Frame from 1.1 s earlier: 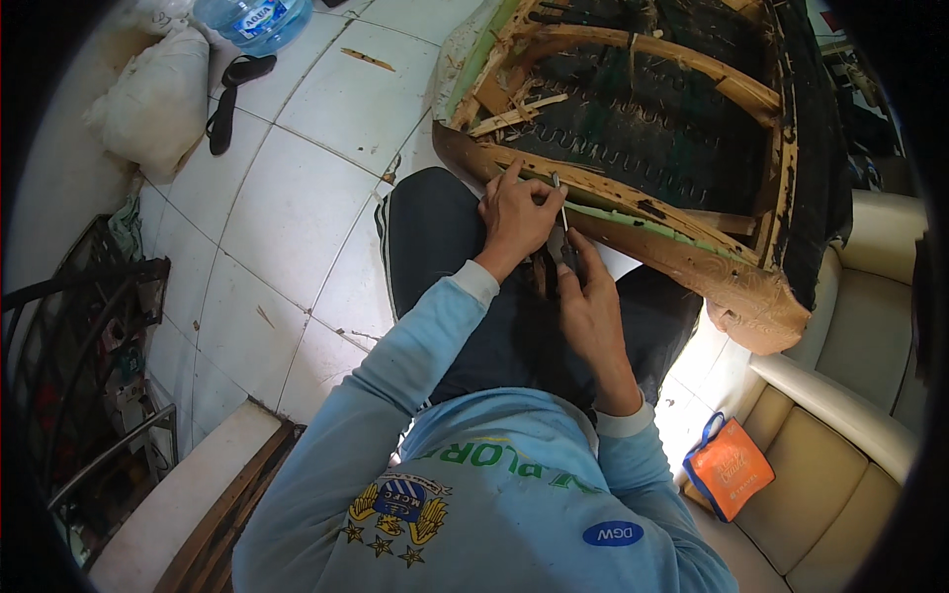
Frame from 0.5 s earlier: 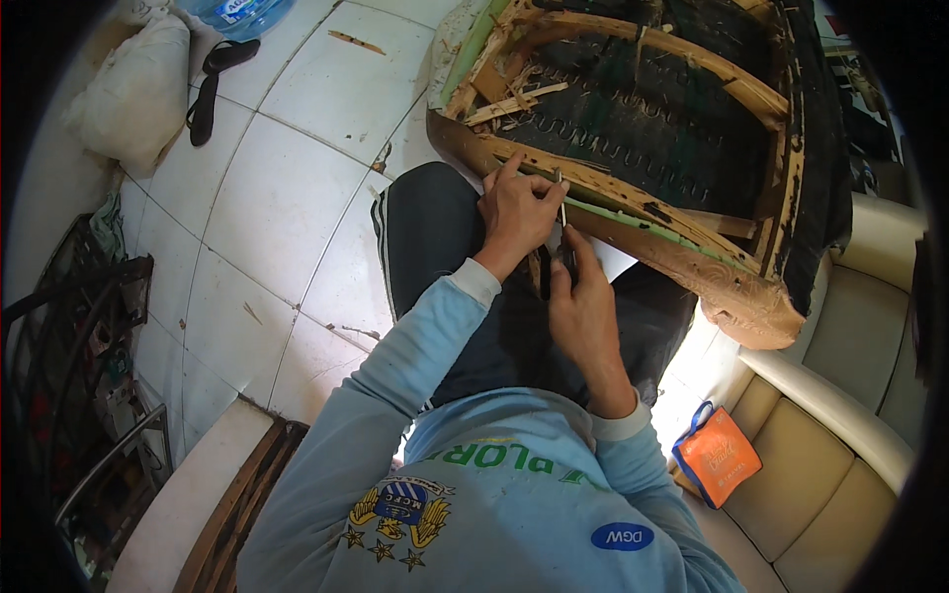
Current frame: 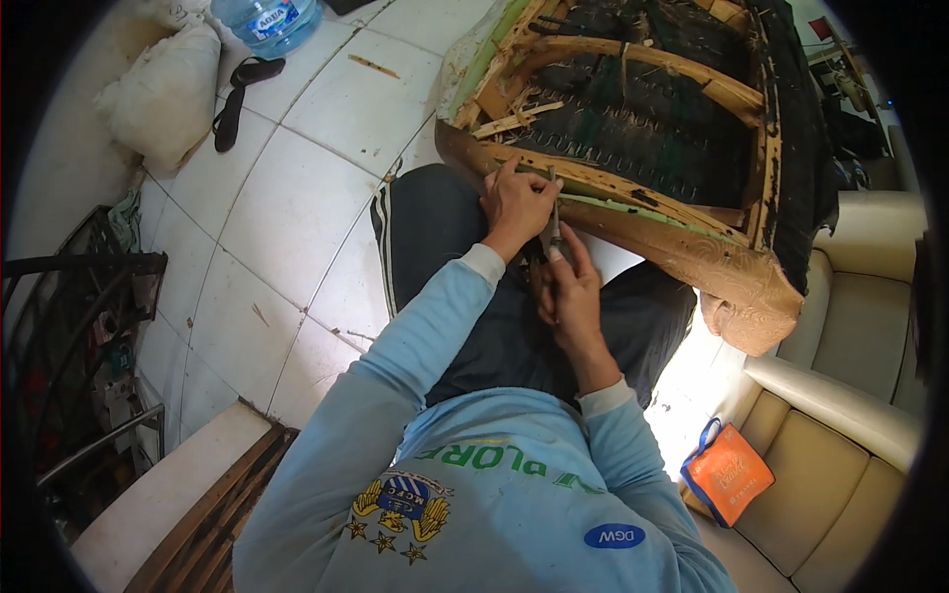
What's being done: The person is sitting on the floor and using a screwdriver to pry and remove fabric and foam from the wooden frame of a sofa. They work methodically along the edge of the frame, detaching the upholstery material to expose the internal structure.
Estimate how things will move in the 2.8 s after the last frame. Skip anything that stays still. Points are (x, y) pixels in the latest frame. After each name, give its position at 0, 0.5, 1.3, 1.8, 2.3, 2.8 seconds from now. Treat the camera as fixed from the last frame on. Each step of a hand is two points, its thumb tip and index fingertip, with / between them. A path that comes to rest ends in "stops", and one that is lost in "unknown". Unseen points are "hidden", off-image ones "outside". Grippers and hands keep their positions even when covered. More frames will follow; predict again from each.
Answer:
screwdriver with dark handle: (556, 234) (558, 236) (561, 240) (557, 234) (582, 252) (588, 241)
left hand: (559, 185)/(550, 190) (558, 180)/(545, 182) (565, 188)/(549, 185) (559, 177)/(543, 178) (557, 175)/(547, 164) (550, 166)/(542, 164)
right hand: (554, 250)/(557, 227) (556, 247)/(556, 222) (569, 248)/(553, 253) (569, 239)/(538, 239) (576, 272)/(576, 259) (590, 269)/(597, 235)

